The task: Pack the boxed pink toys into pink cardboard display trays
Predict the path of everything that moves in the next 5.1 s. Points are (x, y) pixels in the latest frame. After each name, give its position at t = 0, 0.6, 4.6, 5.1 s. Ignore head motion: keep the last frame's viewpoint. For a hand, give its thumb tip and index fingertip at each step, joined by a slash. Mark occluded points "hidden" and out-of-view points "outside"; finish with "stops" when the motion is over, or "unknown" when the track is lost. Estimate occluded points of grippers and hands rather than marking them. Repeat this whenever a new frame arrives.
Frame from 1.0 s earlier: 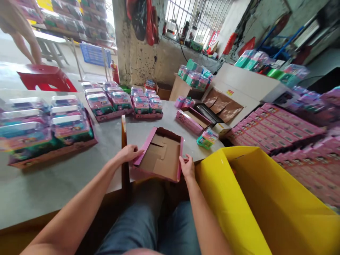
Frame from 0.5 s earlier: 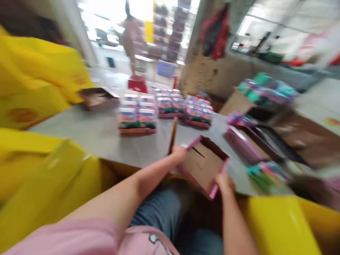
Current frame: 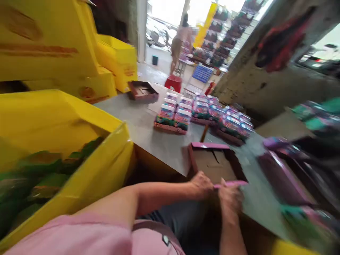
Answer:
pink cardboard display tray: (217, 166) (209, 167) (222, 162) (222, 162)
left hand: (206, 193)/(204, 194) (200, 182)/(193, 182) unknown

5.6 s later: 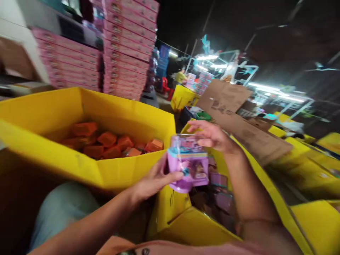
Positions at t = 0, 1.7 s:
pink toy with clear lid: (188, 164) (158, 162)
left hand: (191, 176)/(190, 153) (161, 178)/(157, 152)
right hand: (197, 143)/(189, 125) (165, 174)/(165, 149)

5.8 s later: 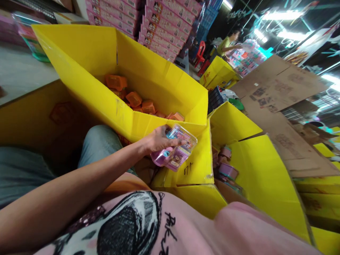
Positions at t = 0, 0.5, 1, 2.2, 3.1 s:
pink toy with clear lid: (174, 149) (173, 150) (169, 147) (172, 145) (170, 134)
pink toy with clear lid: hidden hidden (225, 159) hidden (211, 104)
left hand: (184, 144)/(175, 135) (182, 143)/(174, 134) (183, 139)/(176, 131) (182, 135)/(172, 128) (178, 120)/(164, 116)

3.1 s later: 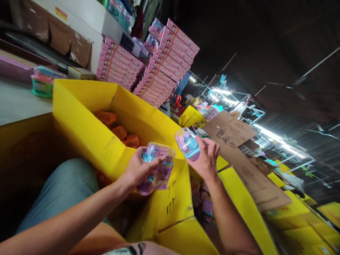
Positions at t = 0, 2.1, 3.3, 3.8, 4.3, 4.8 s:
pink toy with clear lid: (188, 145) outside hidden hidden hidden hidden
right hand: (189, 155)/(195, 137) outside unknown

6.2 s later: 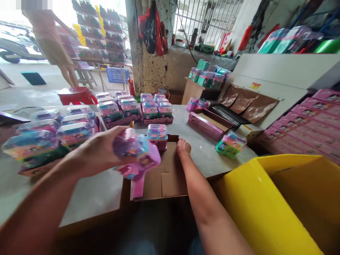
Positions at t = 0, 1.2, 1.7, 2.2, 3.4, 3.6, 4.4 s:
pink toy with clear lid: (137, 154) (165, 161) (165, 161) (165, 161) (180, 137) stops
pink toy with clear lid: (157, 136) (157, 136) (157, 136) (158, 142) stops
left hand: (136, 158)/(129, 134) (143, 150)/(145, 146) (149, 151)/(141, 137) (163, 137)/(168, 126) (161, 139)/(167, 129) stops
right hand: (181, 142)/(181, 143) (167, 138)/(166, 140) (169, 143)/(167, 143) unknown

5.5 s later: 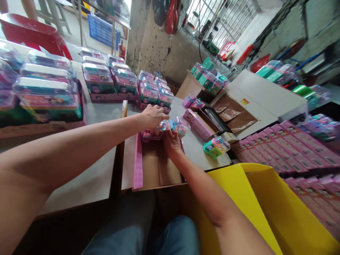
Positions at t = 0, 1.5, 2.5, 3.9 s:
pink toy with clear lid: (152, 131) (153, 123) (153, 123) (155, 128)
right hand: (166, 138)/(159, 129) (168, 149)/(162, 137) (180, 147)/(182, 146) (175, 126)/(177, 119)

